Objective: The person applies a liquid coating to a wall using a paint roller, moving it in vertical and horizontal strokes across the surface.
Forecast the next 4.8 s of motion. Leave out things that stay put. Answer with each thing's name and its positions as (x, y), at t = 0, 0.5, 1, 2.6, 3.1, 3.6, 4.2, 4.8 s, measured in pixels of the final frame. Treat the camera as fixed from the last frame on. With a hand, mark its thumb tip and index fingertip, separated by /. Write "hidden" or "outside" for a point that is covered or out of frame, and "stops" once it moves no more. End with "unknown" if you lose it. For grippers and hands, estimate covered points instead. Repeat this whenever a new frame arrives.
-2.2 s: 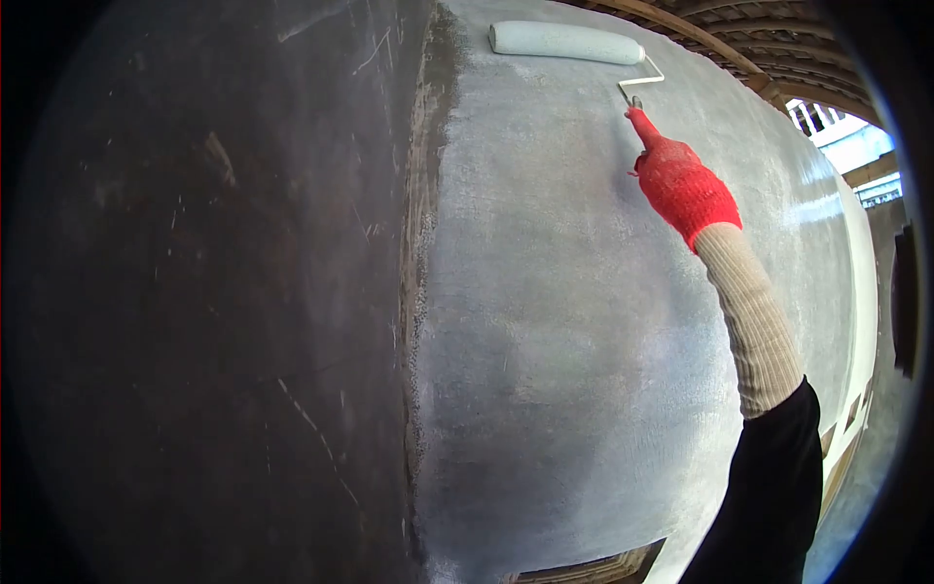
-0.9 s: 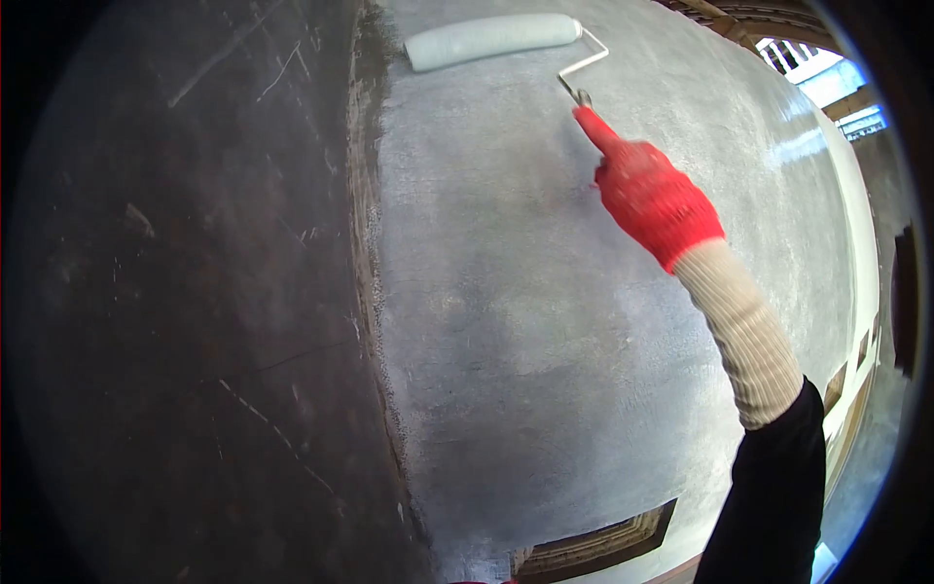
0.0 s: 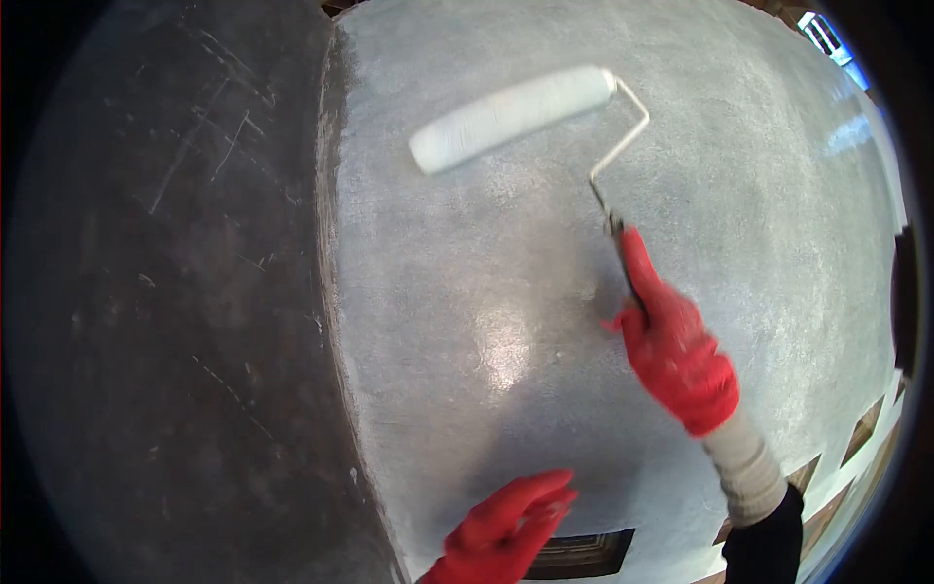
paint roller: (514, 115) (449, 215) (447, 144) (416, 338) (423, 400) (432, 455) (465, 553) (427, 444)
left hand: (554, 506)/(558, 470) (554, 387)/(544, 378) (451, 282)/(444, 315) (448, 485)/(428, 487) unknown
right hand: (633, 310)/(632, 236) (555, 447)/(569, 389) (566, 550)/(562, 508) outside unknown

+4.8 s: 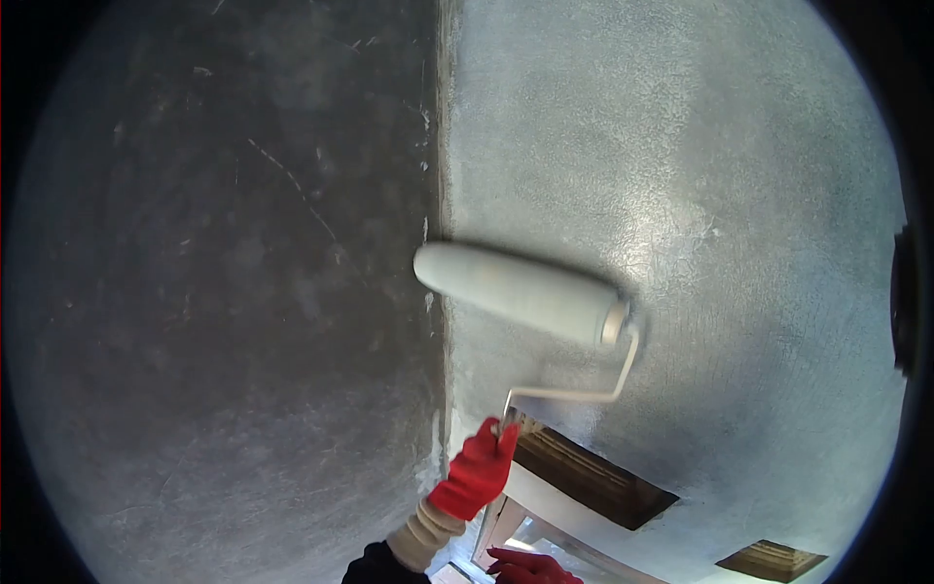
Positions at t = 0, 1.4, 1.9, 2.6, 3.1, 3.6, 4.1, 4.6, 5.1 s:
paint roller: (522, 292) hidden hidden (581, 279) (722, 230) (705, 250) (668, 333) (675, 317) (650, 374)

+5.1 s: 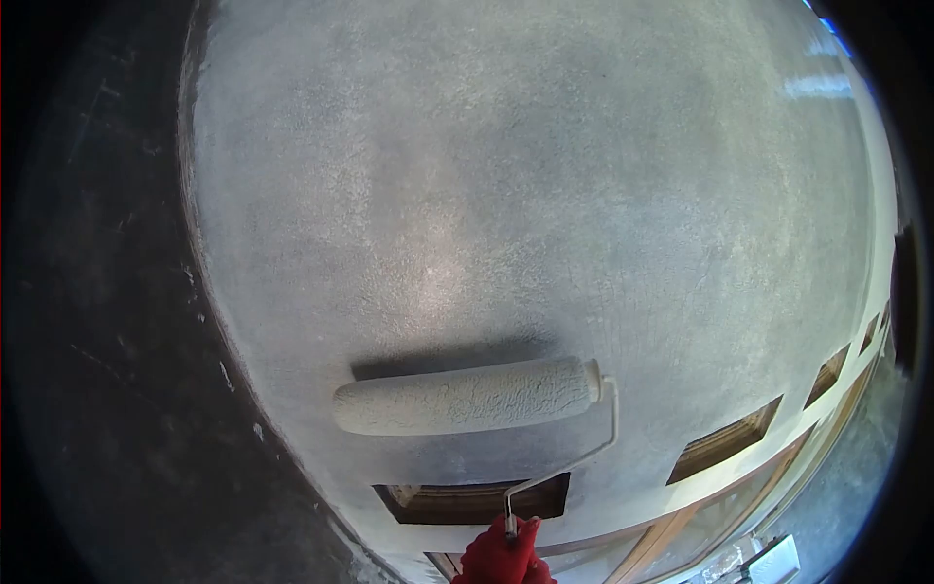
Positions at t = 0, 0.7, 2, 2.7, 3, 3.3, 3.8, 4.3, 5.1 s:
paint roller: (467, 399) (529, 371) (297, 12) outside hidden hidden (159, 5) outside outside
left hand: (532, 517)/(519, 535) (582, 490)/(570, 493) (297, 255)/(331, 282) (243, 66)/(268, 124) (157, 61)/(198, 91) (111, 366)/(150, 350) (162, 429)/(179, 419) (160, 453)/(172, 449) (175, 466)/(190, 458)
right hand: (487, 561)/(501, 528) (513, 514)/(540, 466) (429, 549)/(424, 487) (207, 212)/(229, 130) (168, 158)/(207, 108) (177, 47)/(189, 43) (188, 92)/(200, 43) (190, 34)/(191, 13) (237, 45)/(241, 29)

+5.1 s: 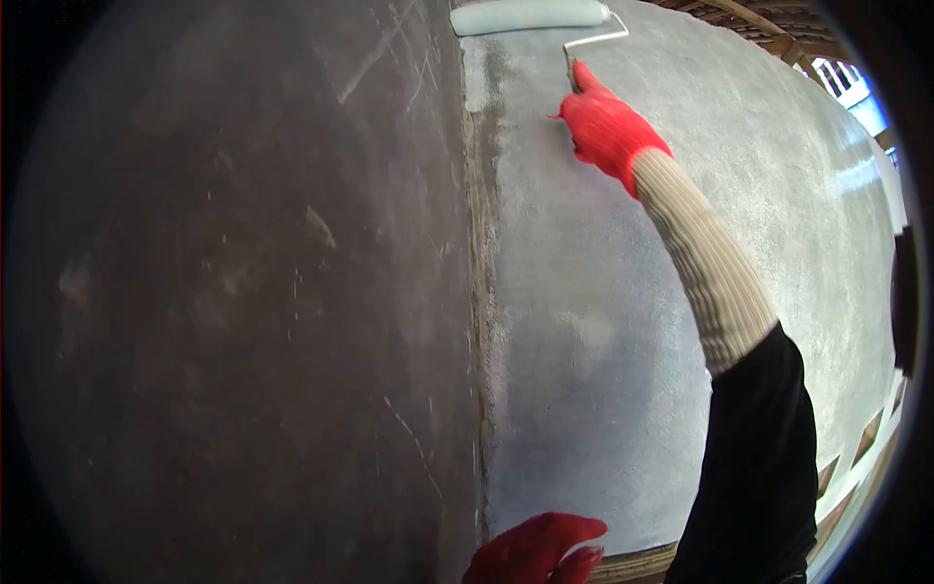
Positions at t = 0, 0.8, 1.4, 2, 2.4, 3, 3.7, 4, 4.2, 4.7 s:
paint roller: (531, 15) (532, 9) (545, 22) (551, 34) (549, 37) (568, 80) (575, 58) (572, 60) (566, 58) (577, 108)
left hand: (587, 545)/(592, 533) (582, 548)/(586, 531) (602, 569)/(607, 545) (629, 581)/(630, 559) (627, 563)/(627, 545) (634, 570)/(635, 555) (638, 567)/(640, 551) (652, 582)/(650, 562) (640, 580)/(640, 560) (635, 572)/(633, 554)
right hand: (573, 130)/(574, 115) (564, 89)/(563, 82) (605, 111)/(605, 71) (620, 148)/(621, 106) (618, 153)/(619, 110) (638, 223)/(640, 167) (649, 189)/(650, 139) (652, 198)/(651, 146) (638, 194)/(637, 144) (651, 283)/(659, 224)

